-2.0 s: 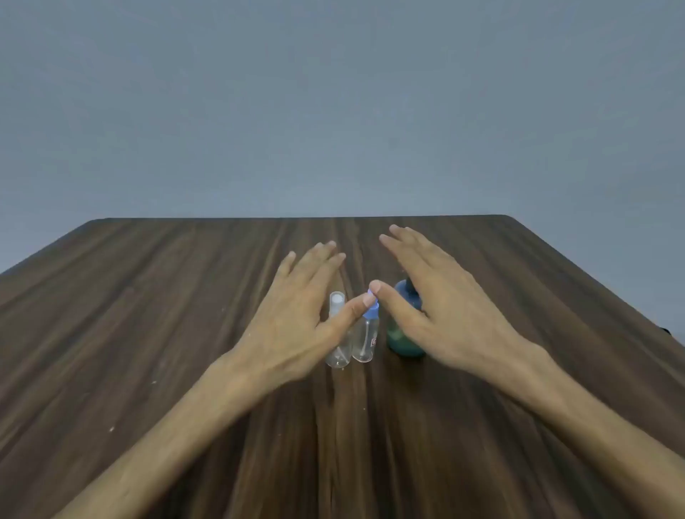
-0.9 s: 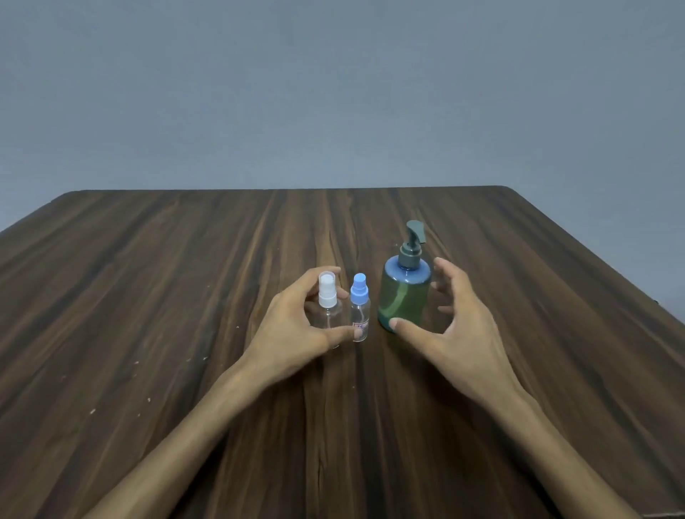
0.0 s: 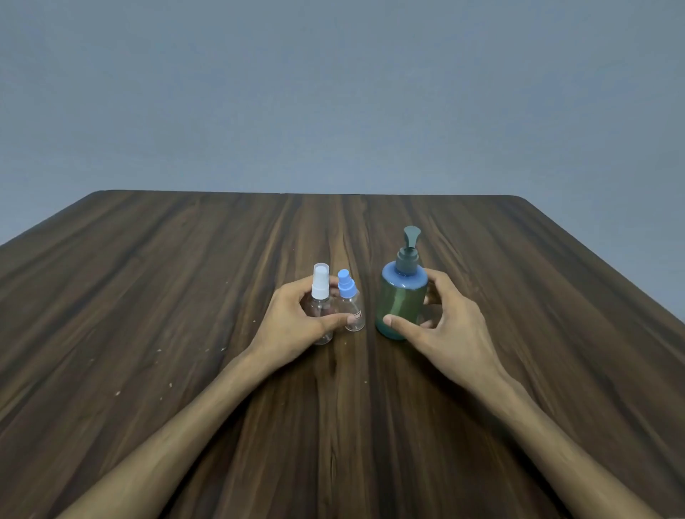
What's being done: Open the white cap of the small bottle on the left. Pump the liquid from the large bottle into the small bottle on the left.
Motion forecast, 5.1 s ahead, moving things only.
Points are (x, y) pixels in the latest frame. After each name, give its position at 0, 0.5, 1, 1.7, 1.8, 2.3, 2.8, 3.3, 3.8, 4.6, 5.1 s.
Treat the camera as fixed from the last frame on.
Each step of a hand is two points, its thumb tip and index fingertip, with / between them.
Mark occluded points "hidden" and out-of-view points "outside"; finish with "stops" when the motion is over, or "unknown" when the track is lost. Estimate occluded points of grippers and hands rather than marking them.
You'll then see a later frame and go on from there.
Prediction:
clear plastic bottle: (322, 318) (317, 321) (334, 343) (352, 378) (356, 380) (358, 378) (363, 377) (365, 368) (372, 362) stops
white spray cap with tube: (320, 281) (315, 287) (319, 291) (328, 322) (332, 324) (342, 327) (345, 327) (317, 307) (274, 372) (274, 384) (274, 384)
small blue-capped spray bottle: (350, 301) (357, 298) (357, 298) (357, 298) (357, 298) (357, 298) (357, 298) (357, 298) (357, 298) (356, 299) (259, 284)
left hand: (353, 316)/(346, 288) (353, 327)/(336, 284) (361, 331)/(355, 305) (377, 317)/(355, 315) (382, 319)/(375, 309) (369, 332)/(349, 323) (357, 333)/(347, 329) (338, 308)/(321, 307) (286, 367)/(289, 356) (360, 314)/(341, 277) (266, 288)/(261, 277)
right hand: (386, 319)/(411, 270) (386, 325)/(416, 270) (359, 376)/(363, 339) (336, 382)/(339, 348) (337, 386)/(341, 350) (335, 386)/(349, 358) (339, 384)/(354, 355) (346, 379)/(364, 353) (355, 373)/(372, 353) (355, 371)/(370, 340) (352, 373)/(372, 346)

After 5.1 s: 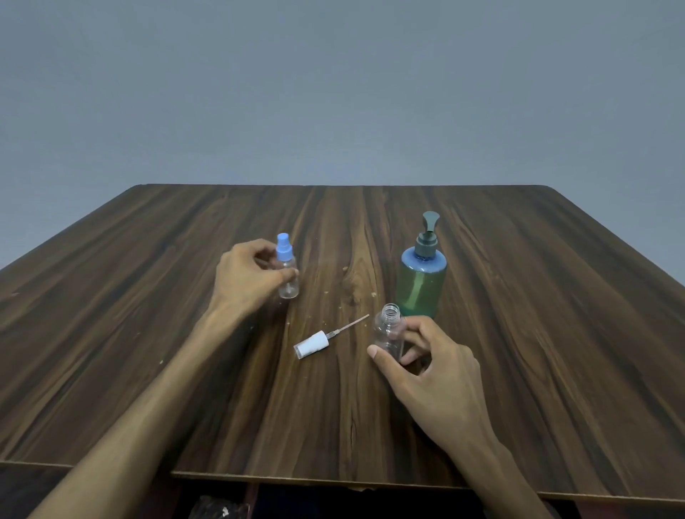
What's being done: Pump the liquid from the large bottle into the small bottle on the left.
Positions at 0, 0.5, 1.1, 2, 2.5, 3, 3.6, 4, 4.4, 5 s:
clear plastic bottle: (387, 335) (388, 334) (376, 318) (370, 288) (369, 285) (374, 281) (377, 286) stops
large green pump bottle: (421, 276) (421, 276) (421, 276) (418, 312) stops
left hand: (292, 273)/(287, 262) (296, 282)/(275, 258) (400, 328)/(393, 298) (393, 292)/(390, 267) (396, 288)/(387, 253) (404, 284)/(392, 246) (414, 288)/(392, 249) (418, 291)/(391, 255) (419, 294)/(392, 260) (415, 295)/(390, 263)
right hand: (372, 351)/(391, 328) (373, 349)/(393, 333) (368, 348)/(385, 321) (394, 317)/(414, 274) (384, 225)/(369, 246) (377, 233)/(371, 261) (388, 251)/(388, 270) (381, 244)/(382, 272) (375, 229)/(380, 268) (363, 225)/(377, 268)

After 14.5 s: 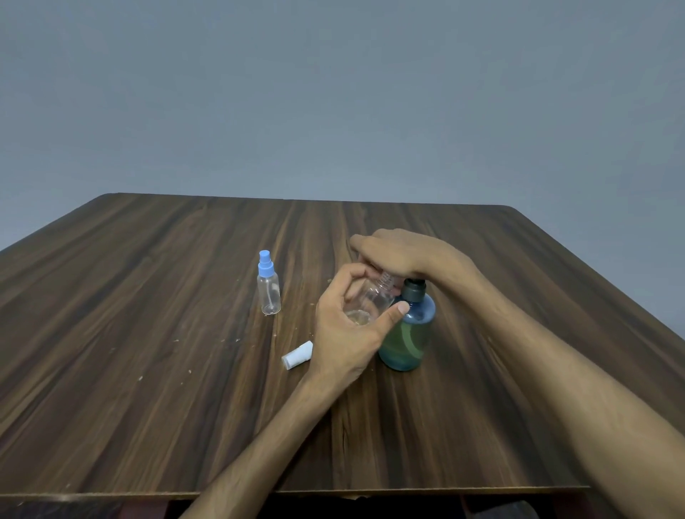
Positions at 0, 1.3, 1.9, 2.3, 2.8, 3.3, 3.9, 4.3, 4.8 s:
right hand: (356, 243)/(375, 276) (360, 222)/(358, 265) (359, 243)/(369, 267) (364, 233)/(365, 257) (363, 240)/(360, 264) (360, 242)/(361, 268) (362, 241)/(363, 268) (372, 244)/(366, 271) (374, 244)/(364, 267)

